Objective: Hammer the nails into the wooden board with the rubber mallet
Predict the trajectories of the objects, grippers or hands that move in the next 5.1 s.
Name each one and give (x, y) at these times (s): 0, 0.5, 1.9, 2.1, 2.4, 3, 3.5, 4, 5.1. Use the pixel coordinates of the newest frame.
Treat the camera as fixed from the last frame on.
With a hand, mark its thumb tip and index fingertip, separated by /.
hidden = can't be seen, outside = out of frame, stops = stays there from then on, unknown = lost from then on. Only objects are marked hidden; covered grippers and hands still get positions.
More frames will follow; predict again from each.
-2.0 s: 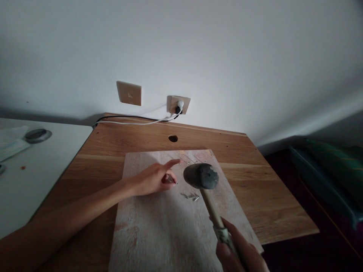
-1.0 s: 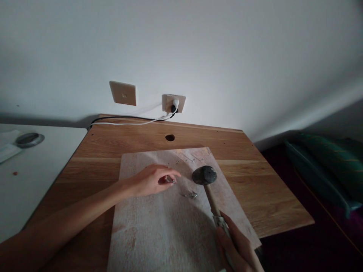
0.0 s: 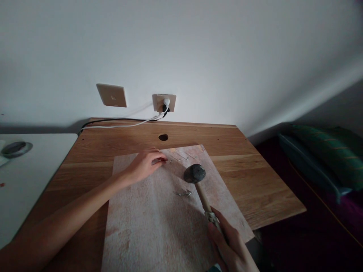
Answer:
rubber mallet with wooden handle: (202, 196) (204, 196) (180, 178) (183, 179) (186, 181) (199, 188) (199, 188) (185, 179) (171, 181)
small metal nail: (167, 160) (166, 161) (161, 162) (162, 162) (163, 162) (160, 161) stops
small metal nail: hidden hidden hidden hidden hidden (186, 194) (156, 162) (157, 162) (153, 165)
left hand: (163, 161)/(167, 162) (162, 162)/(164, 164) (161, 163)/(166, 158) (161, 164)/(168, 155) (161, 164)/(167, 153) (179, 192)/(178, 196) (154, 164)/(156, 165) (154, 165)/(158, 163) (150, 168)/(160, 152)
right hand: (211, 224)/(209, 210) (209, 222)/(207, 208) (182, 197)/(181, 190) unknown

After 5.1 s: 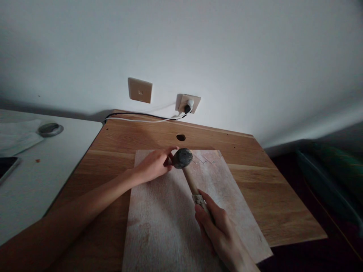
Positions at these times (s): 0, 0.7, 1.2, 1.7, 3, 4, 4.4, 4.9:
rubber mallet with wooden handle: (191, 181) (191, 182) (192, 183) (193, 184) (225, 196) (208, 183) (284, 161) (197, 175)
small metal nail: hidden hidden hidden hidden (180, 168) (169, 161) (167, 161) (165, 163)
left hand: (168, 165)/(179, 151) (168, 164)/(180, 152) (169, 164)/(180, 151) (170, 164)/(180, 152) (177, 170)/(181, 173) (165, 164)/(170, 162) (164, 165)/(170, 154) (166, 168)/(171, 153)
right hand: (196, 204)/(193, 193) (196, 205)/(192, 194) (195, 207)/(194, 194) (197, 208)/(195, 194) (229, 219)/(222, 208) (206, 205)/(197, 200) (257, 196)/(239, 184) (198, 198)/(194, 190)

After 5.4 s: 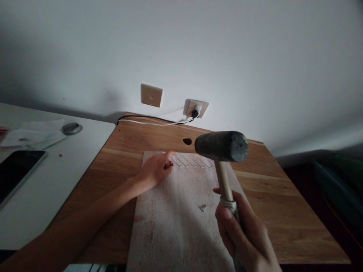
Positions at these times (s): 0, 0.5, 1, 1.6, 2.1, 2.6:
rubber mallet with wooden handle: (224, 180) (203, 180) (216, 181) (227, 189) (243, 208) (229, 204)
left hand: (170, 168)/(177, 157) (171, 170)/(177, 156) (170, 167)/(179, 156) (178, 172)/(181, 158) (208, 226)/(203, 225) (165, 162)/(167, 164)
right hand: (217, 207)/(210, 193) (204, 203)/(200, 194) (216, 206)/(210, 195) (227, 214)/(223, 201) (245, 232)/(237, 219) (233, 230)/(224, 213)

